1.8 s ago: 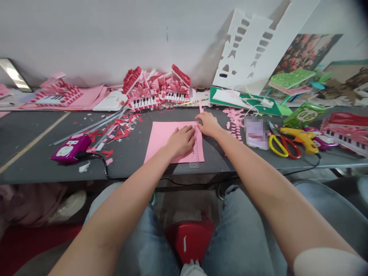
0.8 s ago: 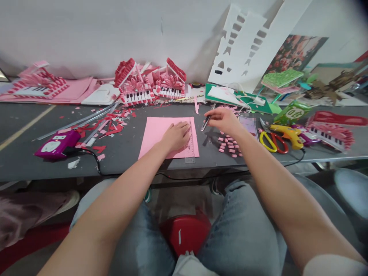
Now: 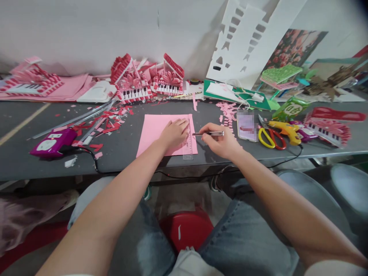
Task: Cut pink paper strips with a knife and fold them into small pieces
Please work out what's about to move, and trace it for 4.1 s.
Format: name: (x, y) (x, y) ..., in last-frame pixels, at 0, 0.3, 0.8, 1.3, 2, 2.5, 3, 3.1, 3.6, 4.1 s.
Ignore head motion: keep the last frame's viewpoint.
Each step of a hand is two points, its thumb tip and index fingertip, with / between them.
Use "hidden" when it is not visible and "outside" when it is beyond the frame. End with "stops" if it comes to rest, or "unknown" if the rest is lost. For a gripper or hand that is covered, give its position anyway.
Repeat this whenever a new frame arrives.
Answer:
slim metal craft knife: (209, 133) (207, 136) (203, 142) (201, 155) (205, 161) (217, 149) (208, 153) (206, 156) (212, 165) (208, 151)
right hand: (204, 136)/(201, 137) (201, 139)/(199, 140) (196, 138)/(201, 146) (196, 149)/(196, 156) (198, 152)/(198, 161) (216, 139)/(210, 150) (202, 145)/(209, 156) (200, 148)/(207, 158) (205, 152)/(208, 167) (203, 142)/(207, 154)

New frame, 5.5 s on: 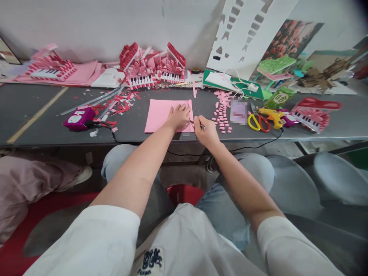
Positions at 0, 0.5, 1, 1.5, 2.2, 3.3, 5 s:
right hand: (195, 117)/(200, 127) (194, 124)/(200, 133) (199, 116)/(198, 128) (197, 116)/(198, 127) (195, 125)/(194, 133) (197, 117)/(195, 125) unknown

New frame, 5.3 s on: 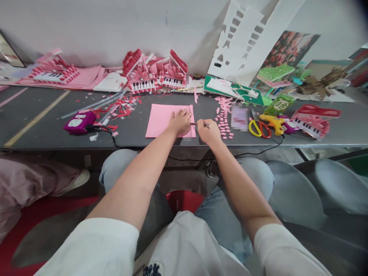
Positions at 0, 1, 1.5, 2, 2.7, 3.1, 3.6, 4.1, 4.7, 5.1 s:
slim metal craft knife: hidden (202, 140) (202, 126) (201, 124) (201, 140) (207, 127) (201, 124) (200, 125) (201, 134) (206, 139)

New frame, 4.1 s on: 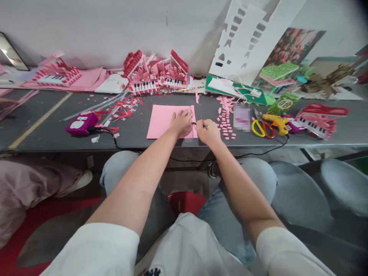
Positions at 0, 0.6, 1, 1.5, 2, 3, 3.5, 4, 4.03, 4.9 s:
slim metal craft knife: (201, 126) (203, 135) (207, 139) (203, 125) (202, 125) (202, 126) (200, 127) (202, 136) (202, 136) (212, 125)
right hand: (199, 121)/(197, 130) (200, 132)/(201, 141) (205, 135)/(207, 145) (202, 121)/(199, 130) (201, 120)/(199, 129) (198, 117)/(201, 129) (196, 119)/(199, 129) (197, 127)/(204, 138) (197, 128)/(204, 139) (207, 115)/(200, 125)

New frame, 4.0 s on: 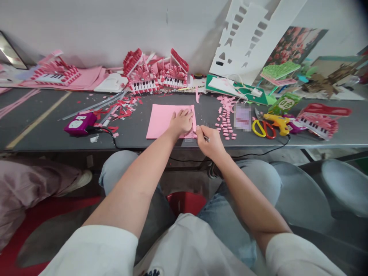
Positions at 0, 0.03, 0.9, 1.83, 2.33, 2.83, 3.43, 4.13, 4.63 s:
slim metal craft knife: (202, 136) (202, 136) (212, 125) (202, 118) stops
left hand: (191, 118)/(193, 112) (191, 118)/(193, 112) (191, 119)/(193, 112) (190, 118)/(193, 114) (185, 113)/(189, 110) (197, 138)/(199, 133) (192, 130)/(197, 129) (193, 132)/(193, 130) (196, 134)/(193, 134)
right hand: (197, 127)/(204, 138) (197, 128)/(204, 139) (207, 114)/(200, 125) (195, 121)/(194, 116) (195, 119)/(194, 115) (203, 134)/(196, 127) (199, 128)/(197, 130) stops

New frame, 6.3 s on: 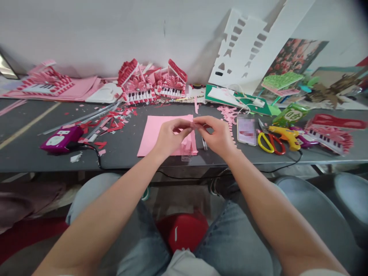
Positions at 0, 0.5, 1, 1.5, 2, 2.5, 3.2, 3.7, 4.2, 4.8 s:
long pink paper strip: (189, 136) (196, 125) (194, 117) (196, 111) (195, 115) (187, 130) (185, 134) stops
left hand: (193, 128)/(193, 126) (190, 135)/(195, 131) (193, 133)/(192, 132) (186, 142)/(185, 136) (194, 137)/(191, 141) (188, 119)/(187, 118) stops
right hand: (196, 125)/(192, 123) (206, 113)/(204, 114) (208, 101)/(204, 101) (234, 85)/(230, 85) (214, 89)/(212, 89) (189, 109)/(188, 104) (183, 114)/(182, 110) (183, 115)/(180, 112) (184, 116)/(182, 116) (184, 114)/(181, 114)

